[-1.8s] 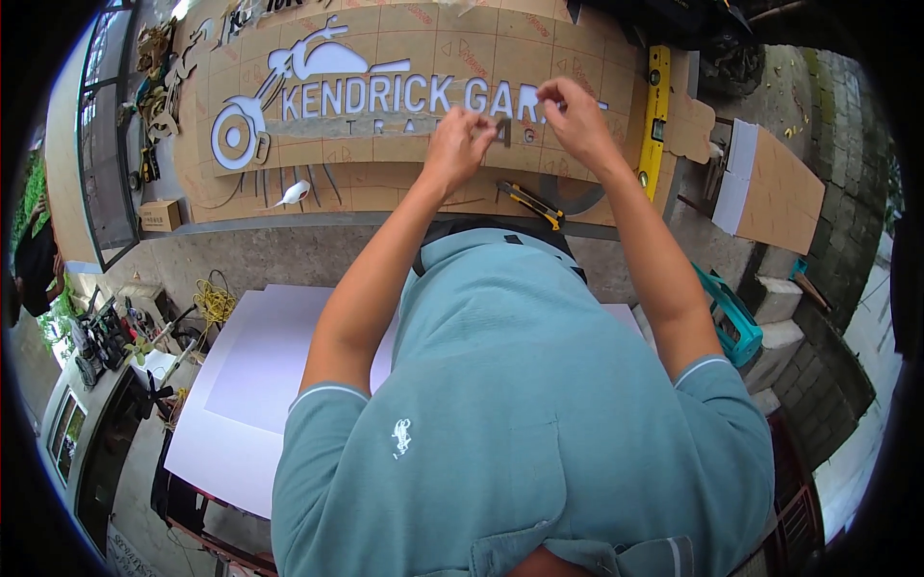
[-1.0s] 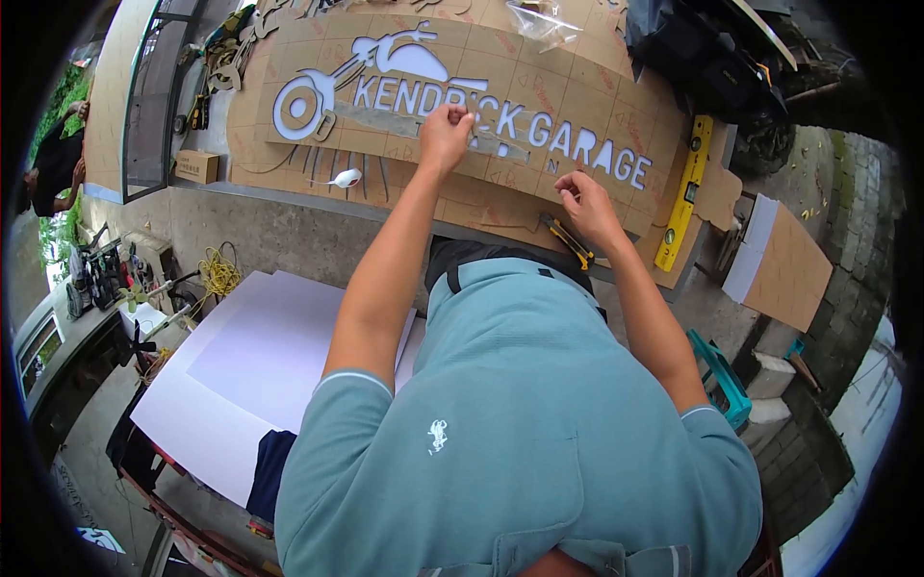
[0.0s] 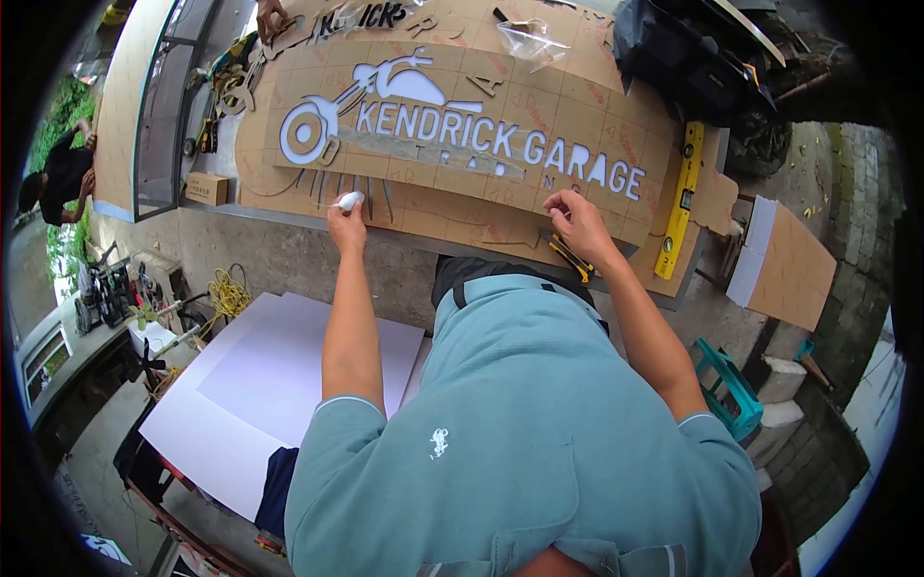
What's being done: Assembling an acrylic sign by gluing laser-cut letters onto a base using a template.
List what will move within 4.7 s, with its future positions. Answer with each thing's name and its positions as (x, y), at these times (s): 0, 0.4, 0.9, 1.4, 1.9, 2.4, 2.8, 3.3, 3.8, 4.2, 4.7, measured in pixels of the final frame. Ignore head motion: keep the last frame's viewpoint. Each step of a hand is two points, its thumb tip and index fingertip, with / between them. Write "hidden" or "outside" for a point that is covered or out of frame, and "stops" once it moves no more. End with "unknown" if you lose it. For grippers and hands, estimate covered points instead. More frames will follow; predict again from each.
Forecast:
small white glue bottle: (349, 202) (511, 219) (597, 221) (614, 215) (613, 216) (615, 216) (613, 213) (613, 212) (613, 212) (613, 215) (633, 218)
left hand: (360, 203)/(346, 193) (508, 230)/(504, 210) (571, 225)/(567, 200) (538, 149)/(526, 139) (543, 156)/(529, 141) stops
right hand: (553, 211)/(551, 206) (542, 239)/(545, 208) (578, 231)/(583, 214) (599, 224)/(605, 214) (598, 226)/(604, 215) (598, 226)/(606, 212) (597, 224)/(604, 210) (597, 223)/(604, 210) (598, 223)/(604, 209) (598, 226)/(605, 211) (617, 227)/(622, 217)

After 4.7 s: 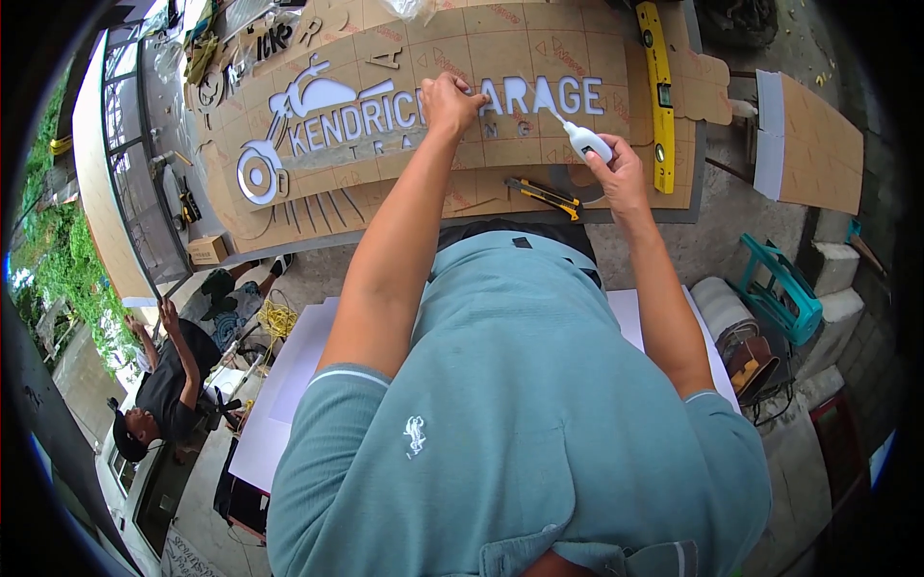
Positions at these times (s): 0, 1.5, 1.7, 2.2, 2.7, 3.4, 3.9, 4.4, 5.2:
small white glue bottle: (588, 143) (523, 149) (475, 160) (451, 163) (453, 154) (451, 153) (451, 154) (447, 155) (401, 205)
left hand: (485, 100)/(460, 91) (501, 147)/(492, 127) (487, 169)/(482, 144) (457, 169)/(446, 151) (457, 164)/(448, 143) (453, 165)/(449, 142) (451, 164)/(447, 141) (451, 166)/(444, 143) (415, 209)/(401, 195)
right hand: (585, 152)/(589, 138) (520, 163)/(520, 141) (481, 170)/(476, 152) (526, 131)/(505, 102) (528, 126)/(501, 98) (530, 128)/(502, 98) (530, 129)/(503, 98) (530, 129)/(502, 97) (530, 120)/(501, 92)

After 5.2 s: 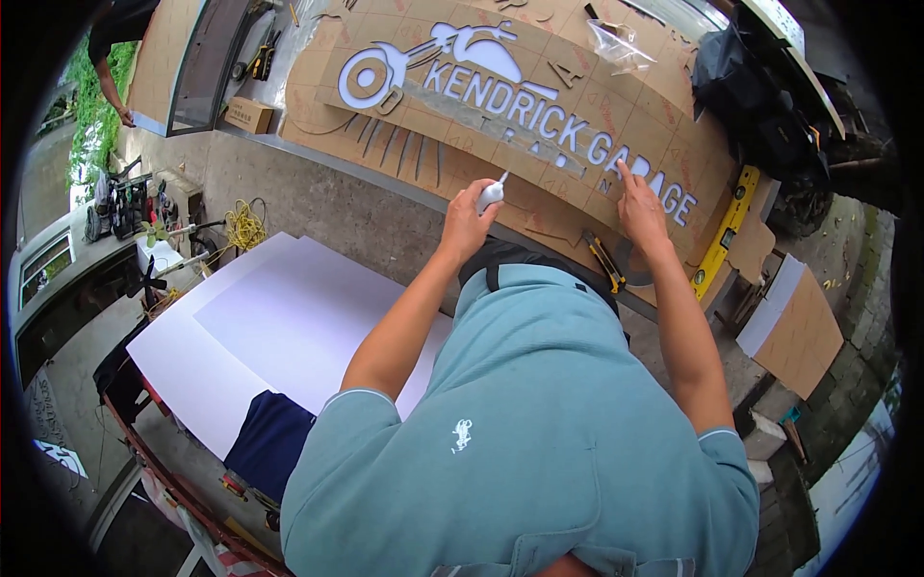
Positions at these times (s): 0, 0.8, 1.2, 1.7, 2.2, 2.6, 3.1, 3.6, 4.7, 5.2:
small white glue bottle: (491, 195) (536, 220) (565, 248) (577, 258) (566, 267) (543, 292) (620, 292) (659, 282) stops
left hand: (501, 206)/(496, 186) (537, 229)/(540, 209) (565, 257)/(563, 237) (554, 254)/(548, 242) (531, 293)/(525, 282) (511, 302)/(515, 294) (453, 239)/(448, 238) (468, 262)/(466, 261) (434, 237)/(434, 237) (418, 242)/(416, 243)
right hand: (629, 198)/(623, 163) (602, 251)/(606, 223) (568, 274)/(575, 242) (568, 263)/(576, 245) (560, 268)/(573, 254) (540, 295)/(552, 282) (614, 288)/(627, 281) (652, 279)/(664, 271) (597, 303)/(606, 297) (574, 308)/(580, 302)

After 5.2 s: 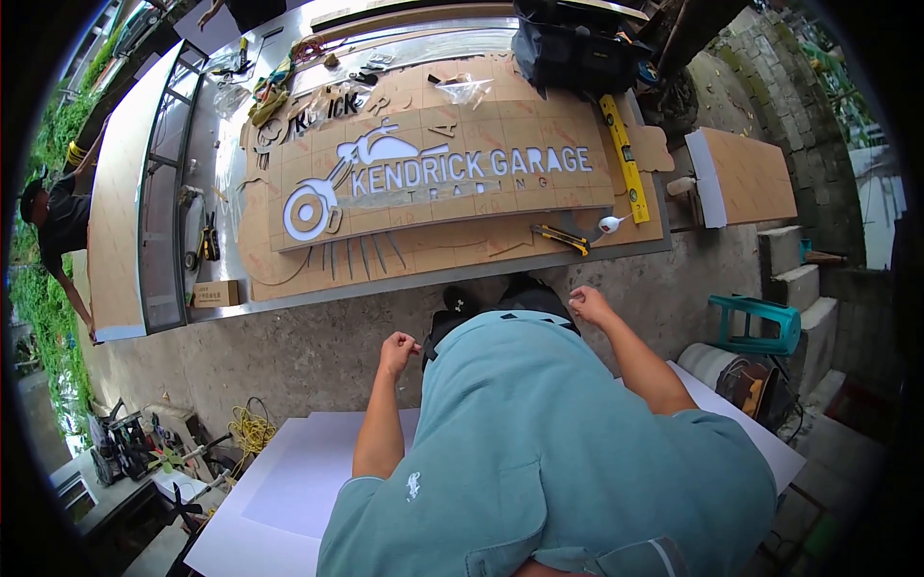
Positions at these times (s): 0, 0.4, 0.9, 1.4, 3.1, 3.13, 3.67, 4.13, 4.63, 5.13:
brown cut-out letter D: (333, 221) (333, 221) (333, 221) (333, 221) (333, 221) (333, 221) (333, 221) (333, 234) (343, 169) (443, 124)
left hand: (413, 336)/(412, 339) (423, 333)/(423, 335) (463, 307)/(463, 311) (469, 312)/(468, 313) (432, 263)/(430, 264) (429, 262)/(427, 264) (406, 181)/(401, 184) (344, 241)/(323, 240) (366, 186)/(356, 185) (443, 132)/(436, 119)
right hand: (568, 302)/(569, 295) (592, 270)/(602, 258) (595, 245)/(606, 224) (606, 232)/(607, 222) (600, 251)/(602, 248) (599, 251)/(601, 248) (576, 233)/(576, 231) (483, 133)/(483, 129) (472, 112)/(461, 101) (480, 94)/(468, 84)

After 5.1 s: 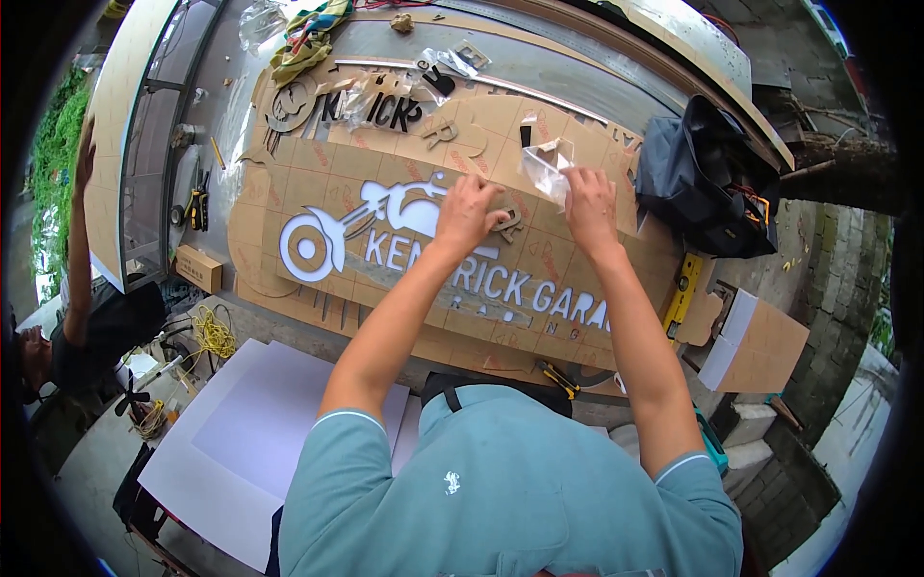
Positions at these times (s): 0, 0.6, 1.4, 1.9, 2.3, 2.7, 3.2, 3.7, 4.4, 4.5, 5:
black cut-out letter R with brown backing: (437, 81) (437, 81) (435, 81) (443, 82) (451, 81) (471, 93) hidden hidden (550, 160) (568, 198) (562, 391)
crumpled clear tape strip: (370, 98) (370, 98) (413, 95) (421, 93) (429, 86) (445, 94) (433, 91) (443, 106) (437, 100) (434, 110) (434, 110)
left hand: (502, 213)/(502, 192) (426, 86)/(405, 63) (427, 86)/(422, 83) (433, 86)/(433, 83) (423, 90)/(420, 84) (433, 97)/(438, 94) (427, 93)/(424, 90) (442, 103)/(440, 101) (436, 96)/(421, 93) (481, 137)/(470, 142) (550, 352)/(560, 343)
right hand: (572, 191)/(565, 168) (561, 187)/(562, 170) (437, 101)/(445, 76) (440, 93)/(453, 79) (463, 85)/(470, 81) (479, 93)/(483, 90) (467, 93)/(461, 92) (462, 98)/(461, 97) (538, 157)/(544, 154) (555, 195)/(559, 190) (558, 383)/(559, 383)

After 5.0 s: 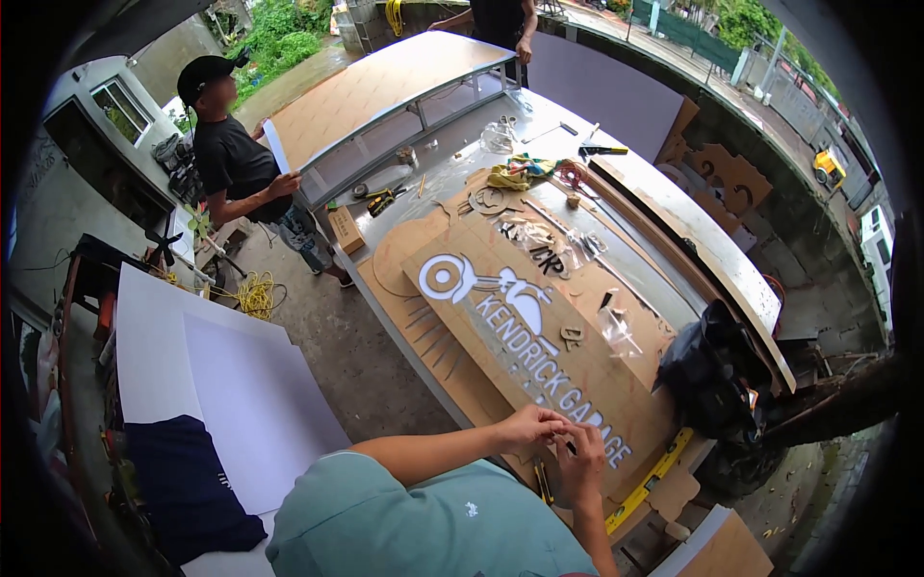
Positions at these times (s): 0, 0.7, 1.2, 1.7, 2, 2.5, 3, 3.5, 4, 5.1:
black cut-out letter R with brown backing: (566, 440) (582, 482) (559, 472) (569, 473) (564, 480) (604, 442) (591, 423) stops
left hand: (563, 425)/(570, 429) (574, 481)/(582, 481) (561, 448)/(559, 451) (567, 464)/(559, 468) (558, 476)/(547, 473) (521, 460)/(522, 462) (487, 438)/(504, 439) (496, 438)/(513, 436) (571, 440)/(577, 411) (573, 443)/(570, 441)
right hand: (563, 440)/(566, 434) (598, 479)/(598, 467) (568, 472)/(574, 472) (587, 478)/(581, 471) (566, 479)/(566, 473) (606, 441)/(608, 434) (598, 417)/(598, 414) (594, 419)/(598, 410) (566, 448)/(568, 441) (578, 447)/(580, 442)

